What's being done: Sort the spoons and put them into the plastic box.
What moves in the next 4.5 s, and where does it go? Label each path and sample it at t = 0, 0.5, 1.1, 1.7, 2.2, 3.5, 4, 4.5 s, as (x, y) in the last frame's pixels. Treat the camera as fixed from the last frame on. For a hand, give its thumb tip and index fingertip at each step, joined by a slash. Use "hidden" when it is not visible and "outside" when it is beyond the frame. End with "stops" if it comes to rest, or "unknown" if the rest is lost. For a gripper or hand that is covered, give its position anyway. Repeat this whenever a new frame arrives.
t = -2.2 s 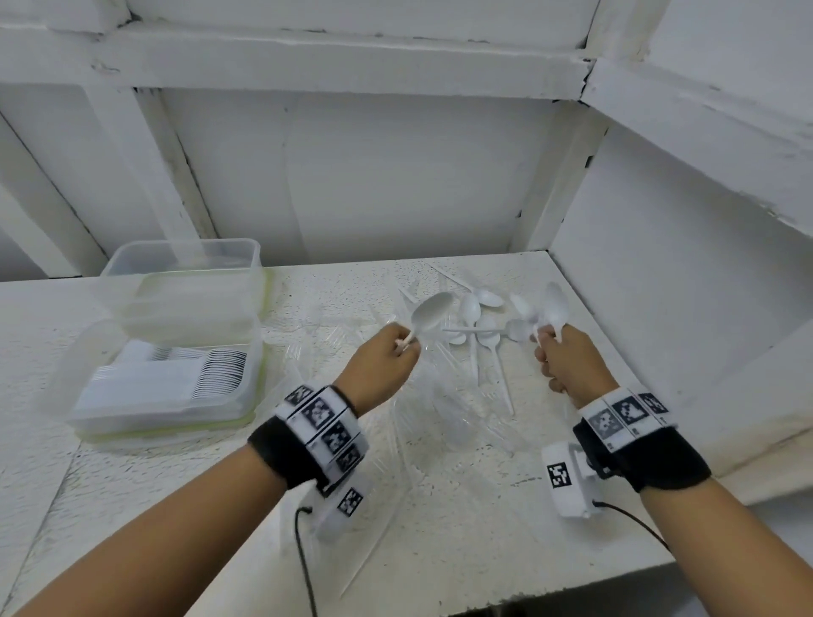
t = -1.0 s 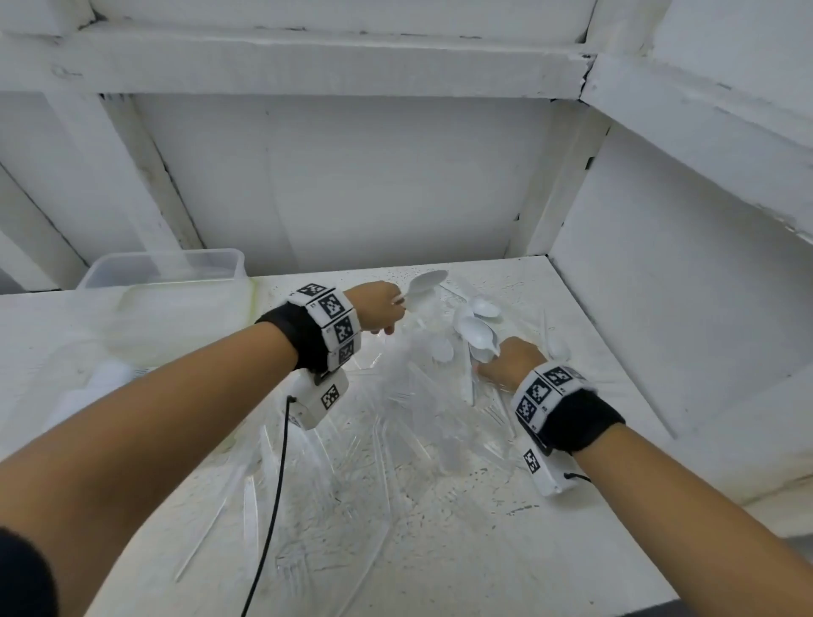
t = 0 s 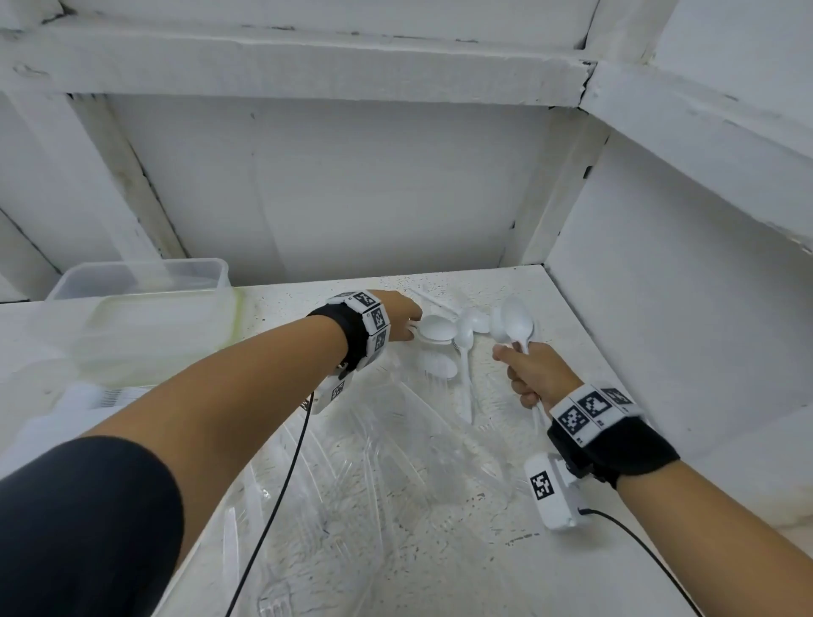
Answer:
bunch of white plastic spoons: (431, 329) (413, 325) (427, 337) (416, 329) (341, 279) (240, 413) (262, 429) (268, 436)
bunch of white plastic spoons: (517, 331) (464, 329) (510, 320) (517, 315) (479, 316) (360, 383) (397, 391) (360, 395)
left hand: (412, 327)/(410, 320) (390, 329)/(386, 334) (399, 353)/(394, 347) (391, 335)/(389, 333) (328, 294)/(315, 306) (292, 433)/(279, 443) (250, 419)/(300, 448) (283, 444)/(294, 475)
right hand: (495, 351)/(501, 357) (458, 358)/(467, 364) (481, 348)/(487, 345) (497, 325)/(494, 331) (463, 320)/(458, 339) (319, 386)/(315, 397) (349, 395)/(362, 421) (317, 413)/(314, 423)

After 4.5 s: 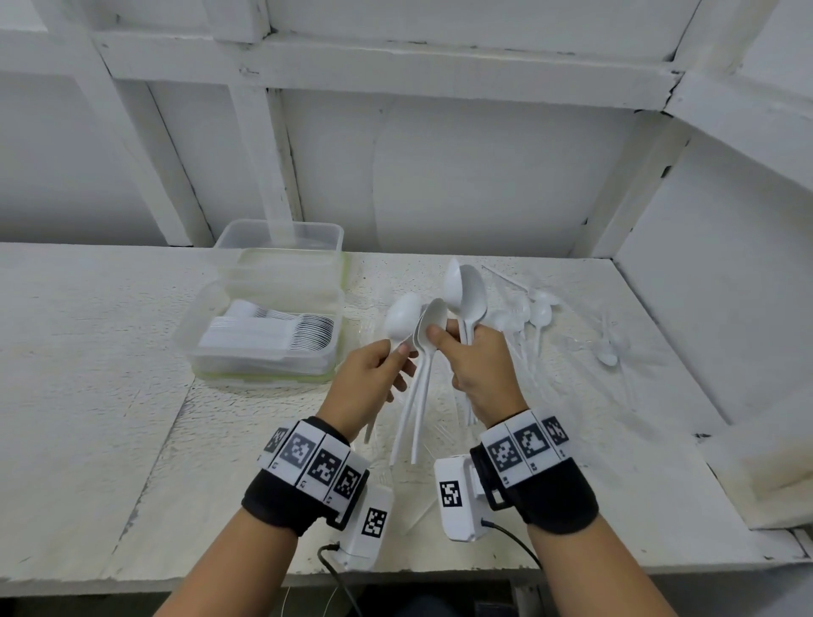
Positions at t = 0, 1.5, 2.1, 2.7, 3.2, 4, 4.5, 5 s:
bunch of white plastic spoons: (399, 333) (400, 377) (391, 356) (414, 354) (396, 361) (407, 363) (395, 367) (382, 378)
bunch of white plastic spoons: (466, 315) (465, 321) (448, 315) (426, 312) (456, 302) hidden hidden hidden
left hand: (407, 342)/(416, 364) (412, 354)/(421, 380) (396, 334)/(413, 347) (419, 337)/(429, 354) (402, 346)/(417, 354) (414, 348)/(433, 353) (411, 347)/(424, 358) (389, 392)/(381, 363)
right hand: (432, 325)/(428, 334) (428, 327)/(438, 327) (442, 322)/(443, 326) (425, 323)/(412, 343) (457, 313)/(451, 345) (416, 330)/(410, 324) (416, 333)/(407, 327) (386, 393)/(377, 360)

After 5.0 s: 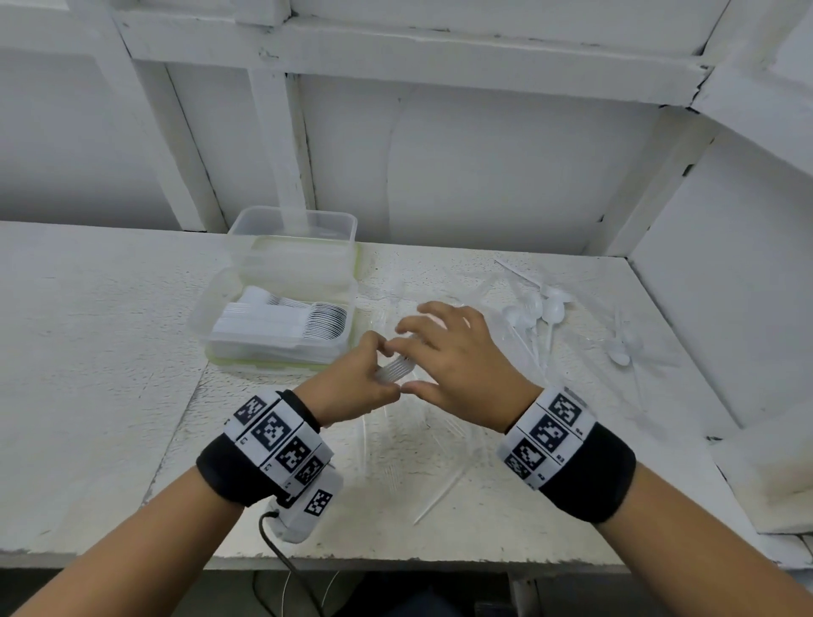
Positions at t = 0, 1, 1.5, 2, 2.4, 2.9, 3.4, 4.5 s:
bunch of white plastic spoons: (396, 369) (264, 282) (264, 296) (264, 276) (318, 249) (297, 244) (273, 265) (274, 297)
left hand: (402, 383)/(395, 354) (214, 275)/(217, 287) (217, 279)/(221, 287) (222, 270)/(219, 259) (270, 280)/(278, 283) (270, 299)/(283, 303) (259, 297)/(278, 301) (211, 283)/(217, 285)
right hand: (400, 385)/(391, 351) (286, 287)/(285, 273) (288, 295)/(290, 290) (290, 287)/(294, 279) (323, 259)/(328, 256) (306, 257)/(312, 249) (285, 280)/(294, 272) (290, 296)/(291, 297)

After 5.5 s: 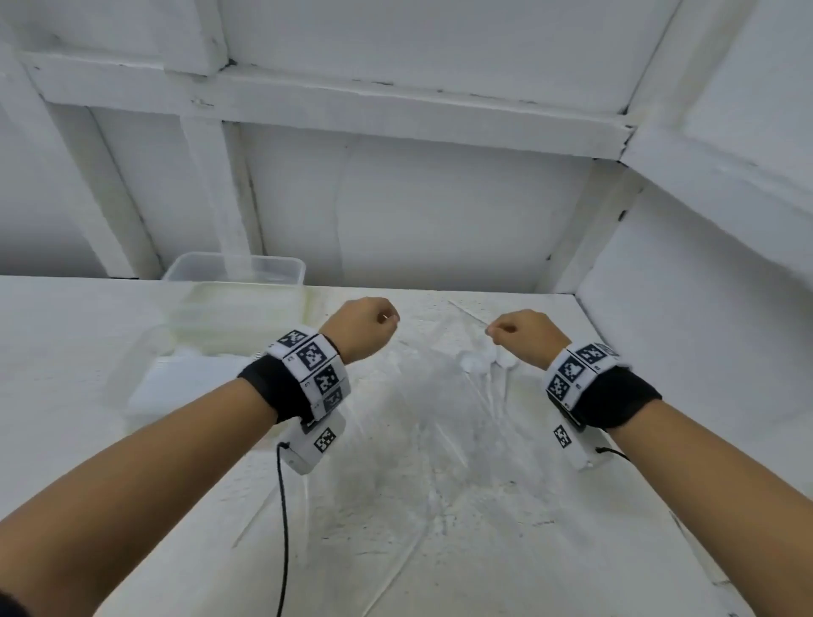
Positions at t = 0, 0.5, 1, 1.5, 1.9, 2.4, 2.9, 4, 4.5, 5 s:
bunch of white plastic spoons: hidden (479, 347) (462, 336) (417, 256) (414, 279) (514, 310) (506, 337) (581, 379) (581, 400) (568, 396)
bunch of white plastic spoons: hidden (506, 352) (506, 336) (512, 311) (495, 328) (600, 295) (603, 326) (644, 332) (630, 327) (628, 329)
left hand: (393, 313)/(397, 316) (461, 344)/(454, 346) (444, 326)/(440, 326) (412, 262)/(406, 264) (407, 290)/(402, 294) (496, 314)/(490, 314) (470, 350)/(472, 341) (561, 381)/(552, 379) (571, 406)/(547, 394) (541, 415)/(532, 396)
right hand: (493, 330)/(489, 338) (517, 346)/(519, 349) (509, 363)/(514, 364) (500, 303)/(523, 296) (496, 341)/(503, 351) (604, 301)/(613, 277) (598, 332)/(599, 334) (635, 308)/(637, 311) (613, 310)/(614, 322) (610, 310)/(610, 324)

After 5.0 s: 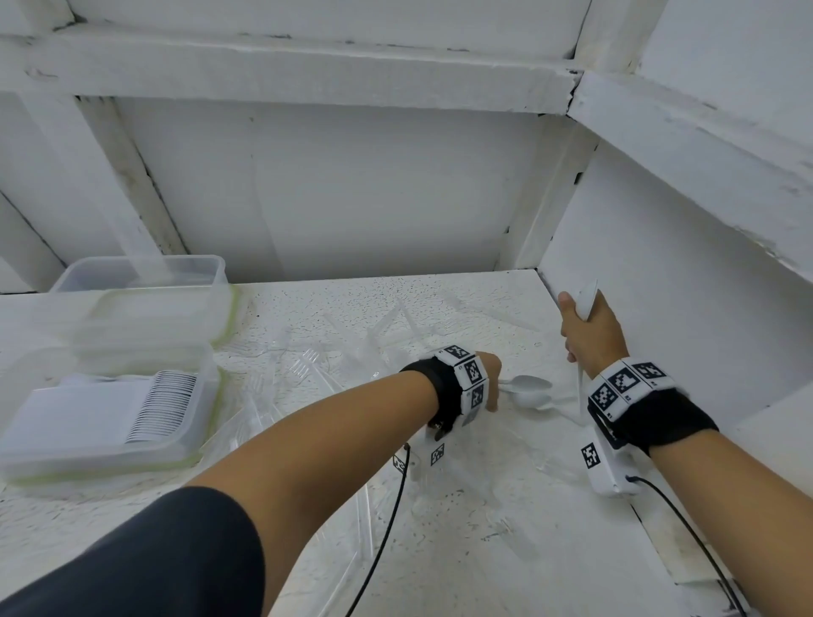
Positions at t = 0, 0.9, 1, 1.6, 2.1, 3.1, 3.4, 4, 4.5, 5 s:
bunch of white plastic spoons: (525, 388) (550, 380) (550, 377) (448, 284) (305, 335) (276, 419) (258, 443) (246, 491) (253, 466) (258, 451)
bunch of white plastic spoons: (586, 309) (580, 309) (575, 311) (533, 273) (372, 361) (361, 390) (361, 389) (310, 397) (321, 393) (283, 418)
left hand: (496, 410)/(484, 391) (533, 393)/(515, 368) (525, 404)/(515, 376) (438, 313)/(428, 318) (337, 364)/(318, 389) (275, 432)/(295, 443) (260, 435)/(289, 435) (252, 457)/(271, 482) (262, 471)/(292, 460) (266, 443)/(289, 447)
right hand: (565, 290)/(567, 305) (564, 314)/(568, 338) (557, 318)/(564, 339) (510, 281)/(510, 304) (347, 380)/(352, 389) (326, 386)/(321, 406) (316, 393)/(317, 406) (260, 417)/(275, 426) (288, 392)/(311, 379) (270, 418)/(259, 435)

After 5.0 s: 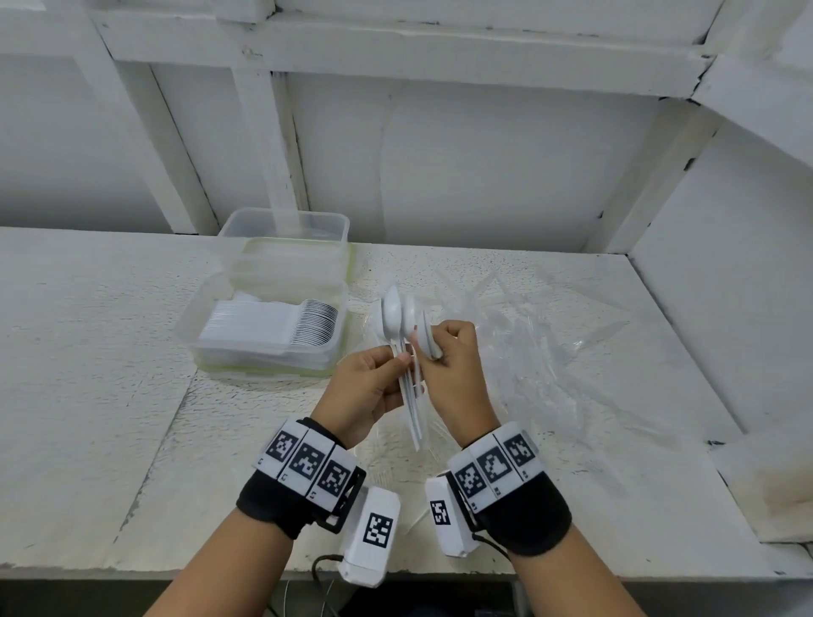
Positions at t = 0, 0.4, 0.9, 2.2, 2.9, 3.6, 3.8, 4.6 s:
bunch of white plastic spoons: (401, 360) (392, 362) (407, 361) (375, 379) (274, 271) (254, 290) (257, 297) (267, 269)
bunch of white plastic spoons: (426, 336) (447, 318) (420, 316) hidden hidden hidden hidden hidden
left hand: (409, 354)/(425, 361) (401, 358)/(414, 358) (414, 361)/(421, 371) (377, 384)/(365, 305) (190, 280)/(190, 284) (201, 291)/(207, 291) (201, 290)/(207, 291) (223, 253)/(220, 255)
right hand: (414, 336)/(407, 346) (418, 325)/(438, 307) (405, 319)/(413, 328) (384, 400)/(381, 378) (306, 275)/(307, 265) (290, 280)/(286, 280) (286, 289)/(291, 287) (298, 276)/(298, 270)

